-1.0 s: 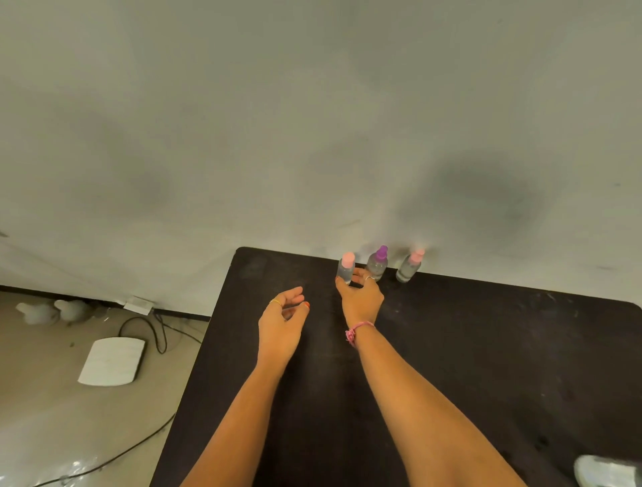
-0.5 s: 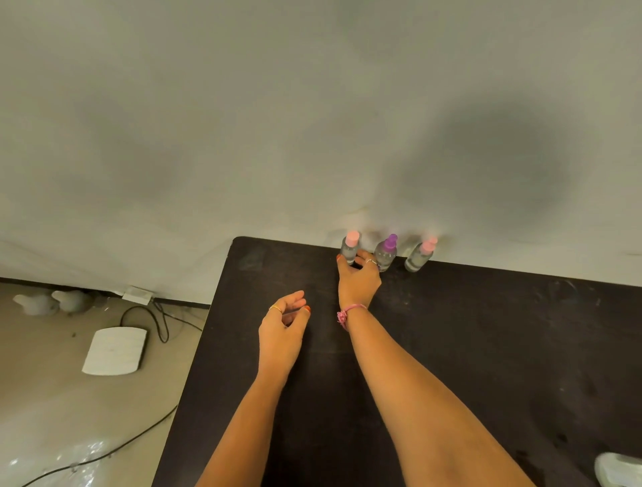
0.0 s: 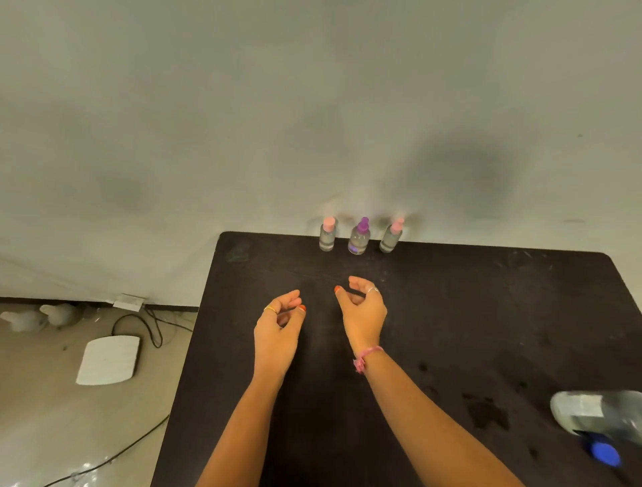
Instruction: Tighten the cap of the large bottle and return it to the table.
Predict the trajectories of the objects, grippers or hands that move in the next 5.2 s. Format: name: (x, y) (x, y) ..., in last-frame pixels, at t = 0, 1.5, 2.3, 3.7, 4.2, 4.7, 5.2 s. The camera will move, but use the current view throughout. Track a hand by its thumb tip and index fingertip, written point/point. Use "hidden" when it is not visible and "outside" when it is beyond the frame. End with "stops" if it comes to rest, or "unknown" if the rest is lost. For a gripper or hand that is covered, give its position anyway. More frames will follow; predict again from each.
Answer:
large clear Renu bottle: (600, 415) (600, 415) outside outside outside outside outside
blue bottle cap: (604, 452) (604, 452) outside outside outside outside outside
left hand: (302, 309)/(298, 291) (618, 464)/(573, 398) outside outside outside outside outside
right hand: (339, 288)/(349, 278) (608, 474)/(618, 443) outside unknown

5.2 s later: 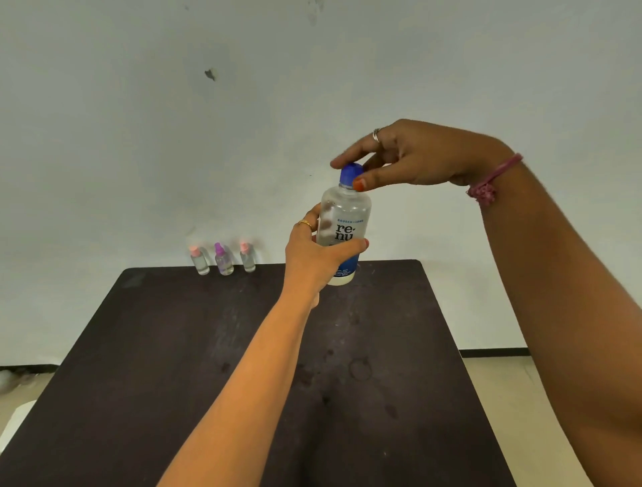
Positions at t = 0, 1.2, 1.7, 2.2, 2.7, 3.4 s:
large clear Renu bottle: (343, 232) (346, 246) (345, 244) (353, 254) (363, 262) (364, 267)
blue bottle cap: (351, 175) (356, 194) (354, 197) (357, 215) (365, 236) (366, 252)
left hand: (366, 238)/(328, 204) (365, 252)/(328, 221) (366, 252)/(327, 223) (361, 267)/(337, 238) (374, 280)/(353, 249) (357, 280)/(350, 262)
right hand: (351, 187)/(334, 164) (336, 201)/(352, 196) (335, 201)/(359, 202) (343, 257)/(360, 233) (357, 265)/(371, 246) (357, 272)/(372, 256)

